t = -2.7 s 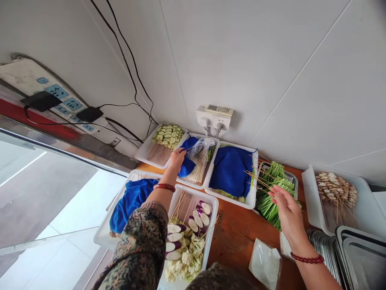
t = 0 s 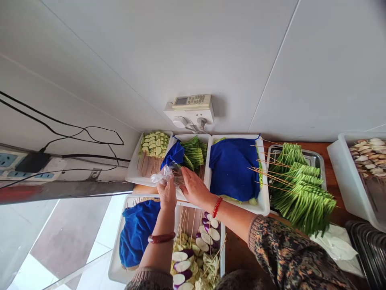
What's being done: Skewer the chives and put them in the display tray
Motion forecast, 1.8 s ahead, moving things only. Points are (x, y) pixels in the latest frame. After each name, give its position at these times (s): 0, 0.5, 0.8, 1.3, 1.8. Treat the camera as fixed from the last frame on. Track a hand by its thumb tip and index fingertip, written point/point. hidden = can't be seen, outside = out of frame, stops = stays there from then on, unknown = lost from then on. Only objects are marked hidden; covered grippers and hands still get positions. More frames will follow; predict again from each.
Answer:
clear plastic bag of pale skewers: (169, 179) (180, 171) (194, 165) (192, 173) (192, 173)
left hand: (173, 173)/(170, 165) (188, 162)/(180, 154) (198, 155)/(188, 145) (197, 196)/(188, 184) (178, 247)/(175, 232)
right hand: (181, 186)/(179, 168) (194, 175)/(195, 157) (224, 197)/(221, 180) (344, 212)/(330, 198) (319, 231)/(303, 214)

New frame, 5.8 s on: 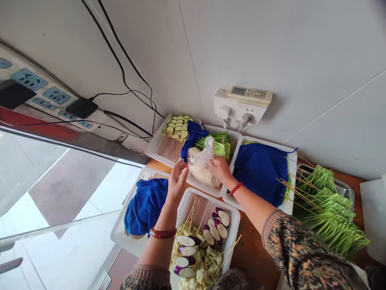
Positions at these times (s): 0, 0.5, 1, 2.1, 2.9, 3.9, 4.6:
clear plastic bag of pale skewers: (203, 167) (208, 163) (267, 193) (264, 263) (278, 283) (270, 267) (261, 269)
bunch of chive skewers: (333, 226) (333, 226) (333, 226) (333, 226) (333, 226) (368, 242) (272, 233)
left hand: (187, 167)/(184, 159) (181, 177)/(183, 172) (175, 186)/(178, 181) (287, 251)/(282, 230) outside/(322, 272) (296, 261)/(291, 239) unknown
right hand: (206, 159)/(206, 164) (217, 150)/(214, 154) (282, 188)/(279, 183) unknown

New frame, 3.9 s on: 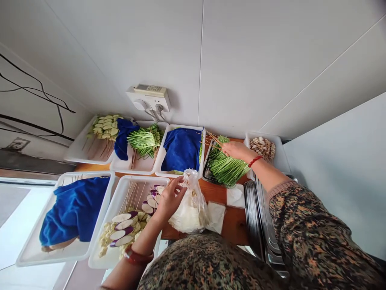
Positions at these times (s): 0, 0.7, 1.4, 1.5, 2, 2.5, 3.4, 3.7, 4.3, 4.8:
clear plastic bag of pale skewers: (190, 209) (180, 212) stops
bunch of chive skewers: (227, 168) (146, 166) (137, 182) (136, 184) (120, 163) (113, 173) (116, 173) (118, 154) (119, 161) (140, 154)
right hand: (223, 150)/(225, 155) (155, 129)/(163, 138) (141, 155)/(147, 161) (141, 156)/(146, 162) (143, 149)/(146, 155) (135, 160)/(137, 165) (134, 176)/(132, 176) (132, 158)/(135, 165) (130, 159)/(140, 164) (152, 151)/(149, 152)

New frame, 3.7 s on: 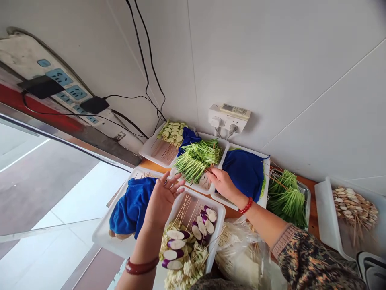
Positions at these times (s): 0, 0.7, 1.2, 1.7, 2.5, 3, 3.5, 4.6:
bunch of chive skewers: (193, 164) (193, 170) (200, 163) (199, 164) (199, 161) (203, 147) (205, 148) (206, 143)
left hand: (162, 178)/(171, 172) (184, 177)/(190, 158) (198, 168)/(196, 160) unknown
right hand: (207, 173)/(207, 180) (206, 173)/(212, 181) (214, 164)/(210, 163) (212, 170)/(207, 170) (198, 174)/(201, 176) (201, 160)/(201, 162) (201, 158)/(202, 161) (208, 157)/(210, 159)

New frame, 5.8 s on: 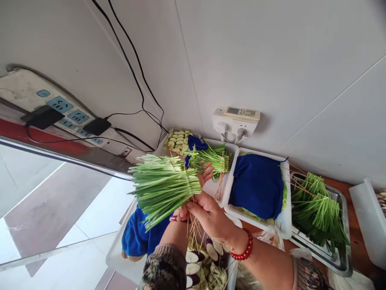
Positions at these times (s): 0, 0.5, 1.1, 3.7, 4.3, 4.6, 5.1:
bunch of chive skewers: (167, 185) (201, 173) (208, 159) (221, 172) (218, 198) (210, 186) (204, 180)
right hand: (187, 201)/(183, 212) (209, 186)/(210, 192) (211, 169)/(210, 170) (236, 186)/(238, 193) (239, 189)/(240, 198) (220, 171)/(217, 177) (198, 164)/(200, 167)

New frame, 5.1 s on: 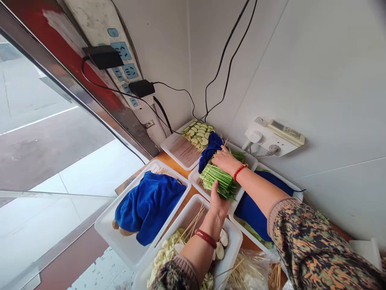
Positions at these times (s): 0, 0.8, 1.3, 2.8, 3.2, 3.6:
left hand: (218, 180)/(222, 177) (212, 174)/(214, 172) (211, 186)/(204, 176) (235, 174)/(229, 165) (319, 218)/(321, 213) (328, 225)/(323, 230)
right hand: (217, 161)/(216, 164) (213, 161)/(208, 160) (213, 186)/(211, 172) outside/(374, 270) outside/(352, 278) outside

